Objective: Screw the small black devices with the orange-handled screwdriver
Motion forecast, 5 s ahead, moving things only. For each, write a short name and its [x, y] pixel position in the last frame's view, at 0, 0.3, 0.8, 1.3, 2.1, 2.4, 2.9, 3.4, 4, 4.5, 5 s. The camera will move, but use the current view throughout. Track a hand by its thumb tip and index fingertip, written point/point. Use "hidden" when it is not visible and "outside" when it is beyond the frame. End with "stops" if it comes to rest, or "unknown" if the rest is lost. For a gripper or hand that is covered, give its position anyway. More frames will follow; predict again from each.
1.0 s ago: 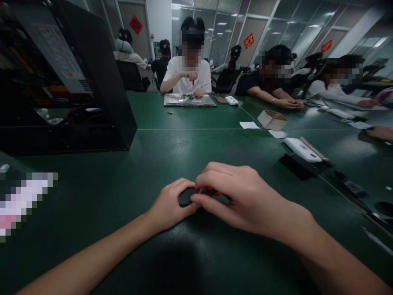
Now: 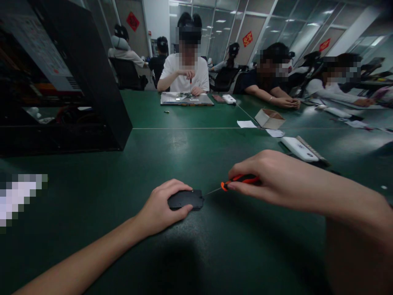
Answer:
orange-handled screwdriver: [236, 182] [222, 189] [229, 198] [235, 189] [222, 173] [216, 181] [215, 195] [217, 190] [226, 185] [224, 184] [209, 191]
right hand: [228, 186]/[230, 192] [220, 196]/[228, 201] [230, 199]/[224, 199] [234, 193]/[225, 196] [216, 153]/[226, 163] [214, 165]/[220, 174] [212, 189]/[216, 194] [214, 194]/[218, 184] [224, 187]/[228, 183] [221, 186]/[226, 183] [208, 194]/[209, 187]

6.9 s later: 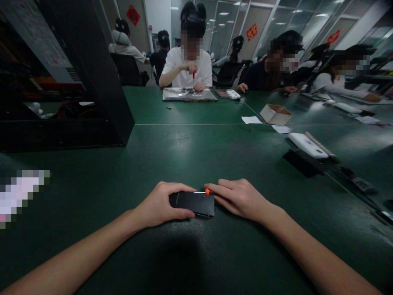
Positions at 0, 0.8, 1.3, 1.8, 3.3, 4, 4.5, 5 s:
orange-handled screwdriver: [208, 192] [217, 186] [210, 181] [200, 227] stops
small black device with green circuit board: [193, 206] [193, 204] [192, 202] [184, 205] [350, 205] stops
flat black device cover: [193, 202] [191, 201] [166, 165] [166, 170] [197, 202] hidden hidden [350, 187]
left hand: [195, 217]/[197, 194] [194, 213]/[196, 192] [161, 160]/[176, 169] [167, 163]/[168, 178] [193, 201]/[195, 203] [195, 205]/[200, 205] stops
right hand: [215, 196]/[205, 188] [220, 189]/[217, 186] [212, 186]/[211, 179] [179, 224]/[178, 193] [273, 196]/[269, 175] unknown

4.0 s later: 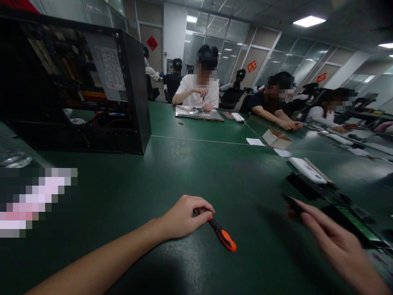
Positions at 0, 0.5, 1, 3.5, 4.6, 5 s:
orange-handled screwdriver: [221, 233] [221, 233] [221, 233] [221, 233] [252, 176] [239, 180]
small black device with green circuit board: [303, 187] [303, 187] [303, 187] [303, 184] [206, 214] [207, 214]
flat black device cover: [305, 183] [305, 183] [305, 183] [304, 180] [207, 211] [208, 211]
left hand: [213, 215]/[216, 215] [211, 214]/[215, 216] [210, 214]/[214, 217] [213, 223]/[216, 220] [212, 221]/[215, 206] [214, 222]/[216, 207]

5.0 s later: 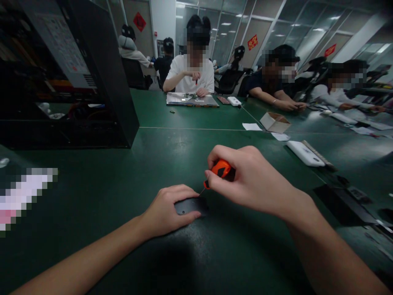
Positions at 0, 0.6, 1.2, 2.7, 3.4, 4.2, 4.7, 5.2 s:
orange-handled screwdriver: [216, 174] [216, 182] [205, 196] [220, 205] [251, 195] [248, 189] [228, 188] [229, 195]
left hand: [200, 215]/[202, 199] [194, 216]/[199, 198] [191, 214]/[196, 198] [201, 213]/[200, 194] [203, 213]/[200, 194] [202, 214]/[201, 194] stops
right hand: [208, 175]/[212, 173] [214, 185]/[209, 180] [201, 194]/[202, 191] [230, 207]/[225, 219] [254, 198]/[244, 207] [246, 197]/[241, 200] [223, 197]/[236, 196] [222, 201]/[234, 200]

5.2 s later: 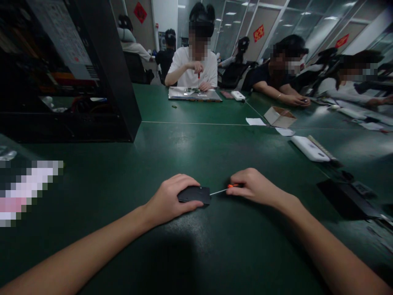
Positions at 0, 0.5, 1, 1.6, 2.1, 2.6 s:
orange-handled screwdriver: [231, 187] [215, 183] [205, 184] [198, 179] [205, 194] [205, 194]
small black device with green circuit board: [194, 197] [193, 197] [192, 197] [188, 195] [237, 157] [302, 159]
flat black device cover: [194, 194] [193, 193] [191, 193] [173, 163] [182, 162] [196, 185]
left hand: [201, 205]/[200, 187] [196, 205]/[196, 187] [196, 206]/[196, 187] [167, 159]/[178, 174] [179, 167]/[182, 164] [195, 191]/[196, 178]
right hand: [224, 193]/[236, 192] [214, 188]/[210, 181] [212, 187]/[200, 179] [208, 188]/[200, 176] [240, 165]/[240, 147] [299, 157]/[307, 154]

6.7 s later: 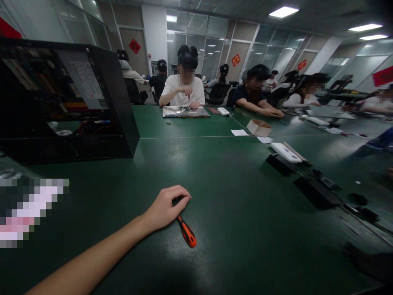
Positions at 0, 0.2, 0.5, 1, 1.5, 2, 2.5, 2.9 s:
orange-handled screwdriver: [185, 229] [185, 229] [185, 229] [185, 229] [186, 231] [213, 218] [218, 184] [217, 184]
small black device with green circuit board: [317, 193] [317, 193] [315, 186] [247, 178] [197, 197] stops
flat black device cover: [319, 188] [319, 188] [317, 181] [247, 173] [198, 193] [196, 194] stops
left hand: [189, 198]/[192, 202] [188, 197]/[192, 198] [188, 195]/[193, 197] [184, 187]/[187, 186] [183, 188]/[187, 182] [190, 202]/[195, 190] stops

